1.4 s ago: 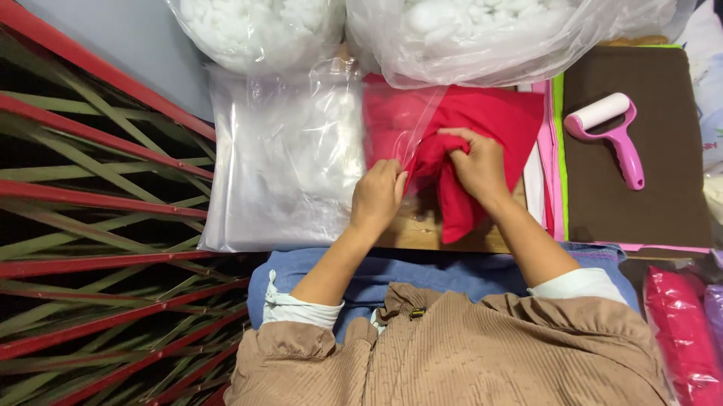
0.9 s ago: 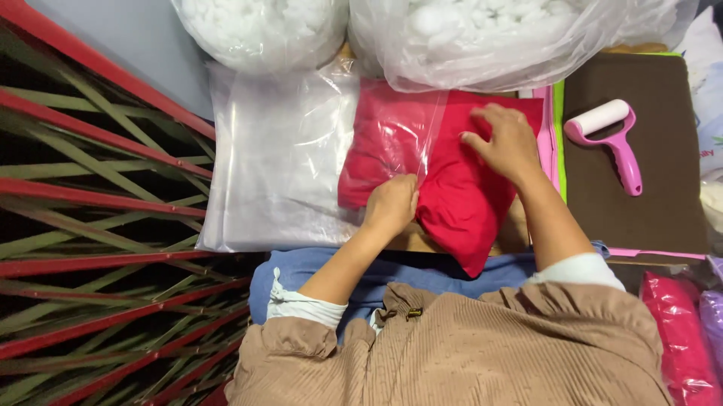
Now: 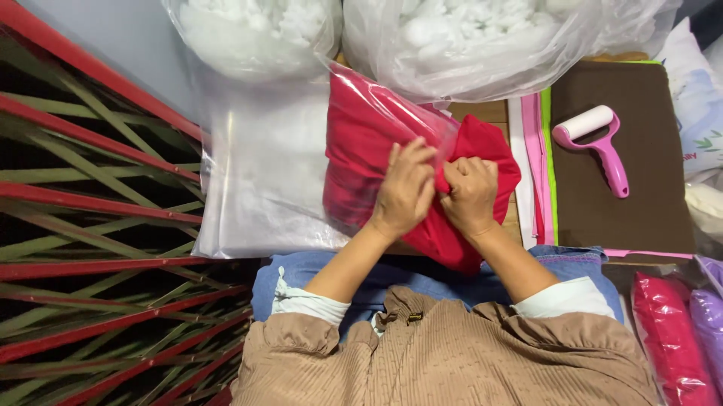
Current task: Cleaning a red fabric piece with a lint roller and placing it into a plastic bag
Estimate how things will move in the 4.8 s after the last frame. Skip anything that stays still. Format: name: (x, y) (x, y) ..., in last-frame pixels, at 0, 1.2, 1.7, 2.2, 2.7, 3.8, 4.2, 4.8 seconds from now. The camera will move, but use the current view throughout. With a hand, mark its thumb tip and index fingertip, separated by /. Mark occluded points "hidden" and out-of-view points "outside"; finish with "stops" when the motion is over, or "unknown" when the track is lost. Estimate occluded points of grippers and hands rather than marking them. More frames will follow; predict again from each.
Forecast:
red fabric pillow: (416, 169) (416, 152) (419, 161) (397, 159) (394, 163) (403, 153) (410, 140) (466, 179)
clear plastic zip bag: (367, 147) (365, 151) (369, 153) (352, 155) (350, 157) (355, 145) (233, 148) (303, 190)
left hand: (434, 177)/(435, 173) (409, 203)/(408, 201) (421, 202)/(411, 195) (414, 154)/(395, 129) (434, 175)/(437, 162) (392, 164)/(401, 144) (326, 110)/(334, 81) (405, 147)/(405, 134)
right hand: (434, 172)/(441, 175) (451, 202)/(429, 177) (465, 144)/(506, 129) (448, 168)/(451, 165) (462, 161)/(467, 154) (444, 158)/(446, 129) (463, 192)/(506, 112) (561, 157)/(574, 129)

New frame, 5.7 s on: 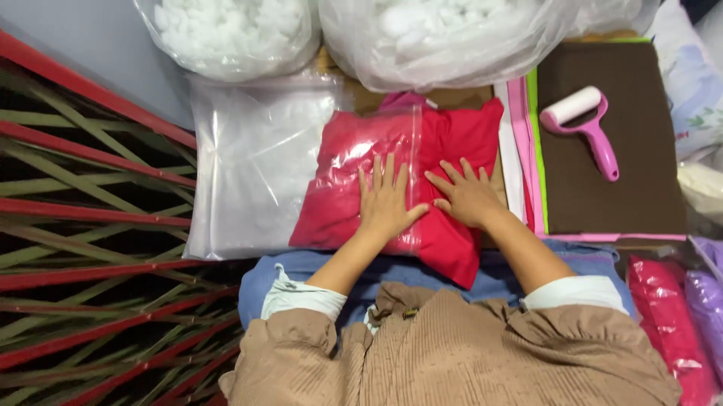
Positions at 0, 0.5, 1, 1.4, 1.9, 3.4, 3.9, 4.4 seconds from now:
red fabric pillow: (402, 180) (399, 180) (398, 172) (400, 168) (417, 180) (453, 171) (430, 167) (427, 170)
clear plastic zip bag: (345, 175) (343, 177) (351, 164) (362, 159) (373, 170) (394, 154) (376, 151) (375, 156)
left hand: (423, 206)/(403, 167) (406, 174)/(410, 148) (413, 166)/(421, 138) (428, 181)/(437, 163) (436, 215)/(448, 195) (400, 197)/(366, 161) (435, 196)/(399, 150) (352, 171)/(314, 160)
right hand: (435, 201)/(429, 176) (425, 182)/(415, 162) (387, 159)/(380, 140) (384, 154)/(378, 136) (395, 144)/(394, 127) (381, 174)/(377, 139) (380, 160)/(374, 146) (367, 160)/(358, 153)

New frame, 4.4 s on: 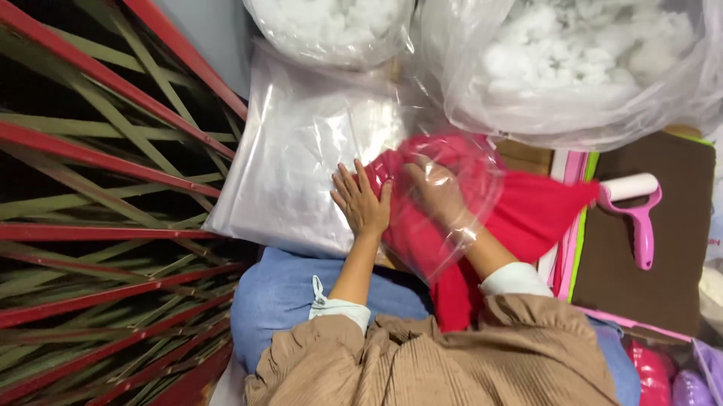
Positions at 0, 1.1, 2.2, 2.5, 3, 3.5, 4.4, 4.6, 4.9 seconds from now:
red fabric pillow: (469, 212) (455, 198) (448, 188) (464, 191) (601, 243) (715, 250) (591, 138) (588, 171) (591, 162)
clear plastic zip bag: (420, 180) (408, 171) (414, 165) (423, 163) (518, 256) (613, 300) (542, 216) (537, 240) (541, 238)
left hand: (392, 187)/(357, 164) (430, 199)/(396, 168) (443, 206)/(421, 169) (482, 221)/(474, 195) (554, 170)/(570, 158) (578, 163)/(601, 166) (415, 120)/(417, 114) (431, 127)/(433, 122) (432, 118)/(438, 111)
right hand: (412, 182)/(405, 173) (405, 189)/(403, 162) (522, 200)/(556, 191) (535, 195)/(548, 188) (692, 222)/(708, 202) unknown

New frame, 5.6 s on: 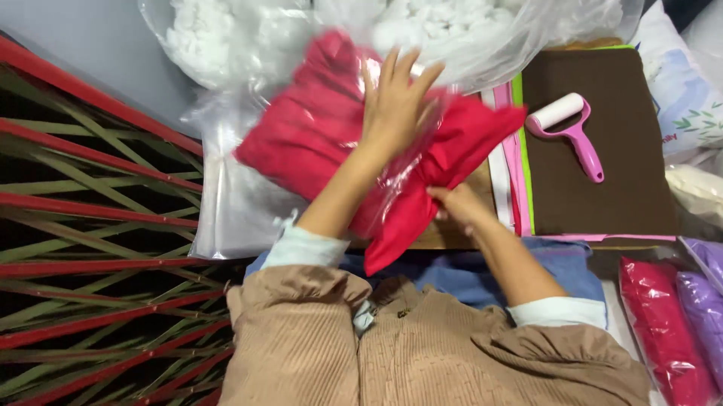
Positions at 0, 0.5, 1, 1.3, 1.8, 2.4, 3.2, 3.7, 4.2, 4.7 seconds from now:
red fabric pillow: (373, 144) (365, 161) (353, 167) (363, 161) (380, 167) (392, 199) (380, 177) (368, 171) (355, 154) (368, 170)
clear plastic zip bag: (328, 124) (336, 143) (319, 149) (328, 148) (357, 146) (368, 169) (356, 161) (342, 158) (330, 148) (345, 156)
left hand: (434, 96)/(433, 68) (378, 215)/(368, 205) (377, 207)/(371, 207) (376, 228)/(373, 226) (364, 201)/(361, 199) (415, 207)/(416, 179) (362, 182)/(316, 167) (337, 164)/(297, 155) (344, 166)/(292, 157) (341, 170)/(299, 155)
right hand: (427, 191)/(430, 187) (404, 209)/(403, 201) (331, 196)/(312, 173) (318, 157)/(301, 147) (387, 149)/(397, 120) (390, 178)/(368, 159) (329, 168)/(332, 128) (311, 173)/(294, 151) (311, 148)/(296, 113) (350, 162)/(357, 129)

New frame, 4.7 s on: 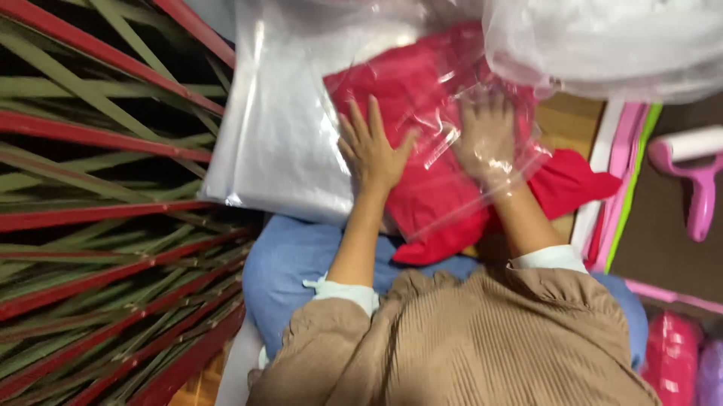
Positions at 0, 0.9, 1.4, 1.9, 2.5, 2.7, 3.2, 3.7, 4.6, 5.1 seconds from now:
red fabric pillow: (452, 147) (431, 123) (456, 139) (443, 154) (460, 181) (461, 183) (452, 174) (450, 180) (472, 176) (498, 186)
clear plastic zip bag: (429, 118) (404, 100) (432, 107) (419, 118) (444, 155) (447, 158) (442, 149) (441, 161) (464, 143) (488, 153)
left hand: (417, 133)/(372, 97) (428, 138)/(380, 101) (514, 188)/(505, 135) (538, 163)/(533, 162) (415, 146)/(383, 116) (451, 149)/(427, 110) (515, 200)/(514, 181) (422, 127)/(396, 87) (472, 251)/(467, 192) (410, 212)/(408, 193)
right hand: (434, 128)/(457, 88) (414, 99)/(433, 70) (461, 127)/(482, 93) (447, 161)/(470, 122) (431, 142)/(444, 107) (420, 118)/(435, 85) (416, 110)/(432, 73) (432, 94)/(455, 58) (480, 240)/(489, 194) (562, 224)/(557, 197)

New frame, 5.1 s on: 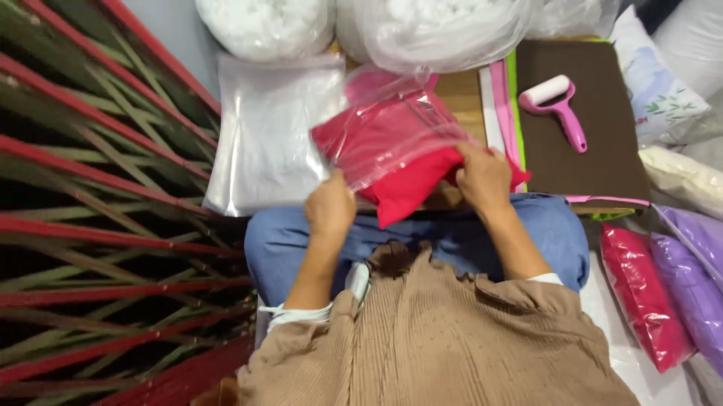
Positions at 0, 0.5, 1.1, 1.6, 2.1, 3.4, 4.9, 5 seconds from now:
red fabric pillow: (407, 149) (445, 102) (382, 131) (357, 119) (364, 124) (358, 129) (368, 135) (368, 134)
clear plastic zip bag: (390, 126) (421, 135) (363, 110) (330, 97) (348, 109) (344, 118) (352, 122) (352, 124)
left hand: (348, 186)/(344, 174) (355, 42)/(351, 32) (368, 149)/(347, 124) (329, 125)/(298, 112) (356, 134)/(316, 107) (319, 123)/(286, 111) (339, 123)/(301, 101) (339, 126)/(305, 106)
right hand: (466, 166)/(453, 146) (501, 72)/(497, 47) (397, 177)/(388, 162) (334, 118)/(332, 108) (352, 106)/(363, 72) (319, 91)/(317, 62) (321, 101)/(322, 59) (332, 103)/(332, 72)

